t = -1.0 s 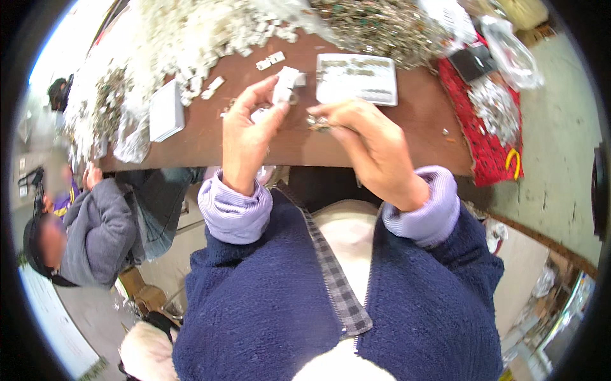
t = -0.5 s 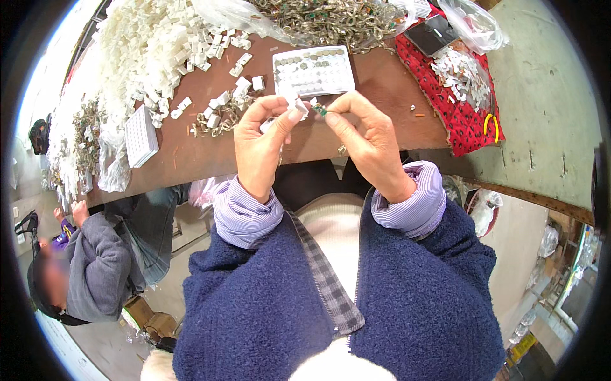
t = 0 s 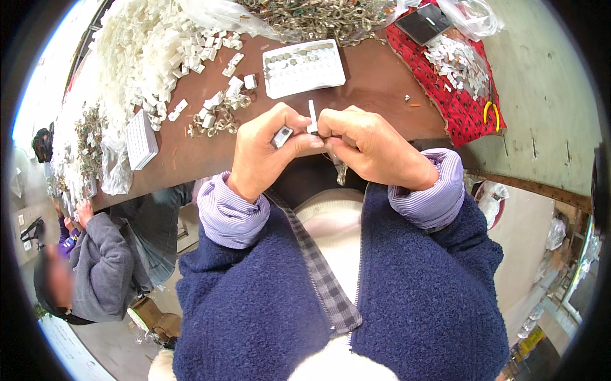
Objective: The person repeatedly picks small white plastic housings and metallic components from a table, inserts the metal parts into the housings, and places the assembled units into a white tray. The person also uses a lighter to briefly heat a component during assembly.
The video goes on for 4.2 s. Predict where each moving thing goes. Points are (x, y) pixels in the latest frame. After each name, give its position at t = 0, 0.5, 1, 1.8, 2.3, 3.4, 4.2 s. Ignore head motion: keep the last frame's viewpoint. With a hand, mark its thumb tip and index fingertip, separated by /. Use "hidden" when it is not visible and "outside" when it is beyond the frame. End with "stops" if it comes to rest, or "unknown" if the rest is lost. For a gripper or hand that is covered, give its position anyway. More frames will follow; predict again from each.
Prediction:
white plastic housing with hinged lid: (312, 120) (305, 106) (293, 109) (246, 93) (247, 95) (269, 95) (264, 86)
coiled LED wire with green circuit board: (338, 167) hidden hidden (264, 108) (266, 112) (279, 111) (283, 111)
white housing with coiled wire attached: (282, 137) (289, 155) (279, 151) (247, 139) (248, 142) (262, 144) (261, 138)
left hand: (314, 139)/(301, 126) (305, 116)/(307, 105) (283, 113)/(298, 112) (238, 101)/(246, 92) (240, 103)/(246, 96) (261, 104)/(266, 92) (261, 101)/(266, 93)
right hand: (330, 141)/(329, 138) (336, 117)/(338, 113) (313, 126)/(315, 127) (276, 75)/(270, 65) (289, 71)/(285, 70) (287, 92)/(286, 88) (296, 60)/(292, 58)

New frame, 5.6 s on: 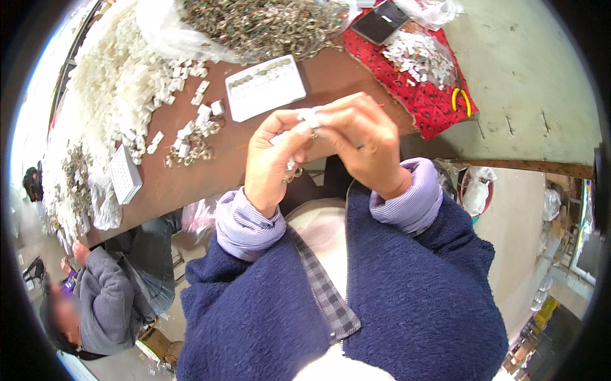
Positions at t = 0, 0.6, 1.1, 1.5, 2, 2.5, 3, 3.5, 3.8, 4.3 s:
white plastic housing with hinged lid: (309, 119) (334, 97) (351, 112) (335, 115) (360, 112) (348, 112) (326, 122) (321, 119) (275, 116) (287, 120)
coiled LED wire with green circuit board: hidden hidden hidden hidden hidden (328, 120) (329, 147) (304, 135) (290, 128) hidden
white housing with coiled wire attached: (291, 167) (314, 132) (325, 149) (309, 156) (331, 152) (323, 158) (301, 167) (299, 161) (275, 139) (297, 147)
left hand: (305, 126)/(311, 119) (331, 95)/(335, 100) (346, 113)/(351, 106) (330, 118)/(339, 108) (353, 114)/(359, 103) (348, 122)/(349, 106) (315, 124)/(329, 113) (314, 123)/(323, 117) (262, 99)/(288, 108) (311, 117)/(308, 98)
right hand: (321, 128)/(326, 121) (387, 63)/(389, 58) (397, 55)/(398, 52) (403, 62)/(405, 63) (380, 96)/(379, 98) (380, 98)/(380, 90) (342, 121)/(347, 120) (330, 124)/(334, 123) (337, 55)/(341, 50) (364, 108)/(360, 103)

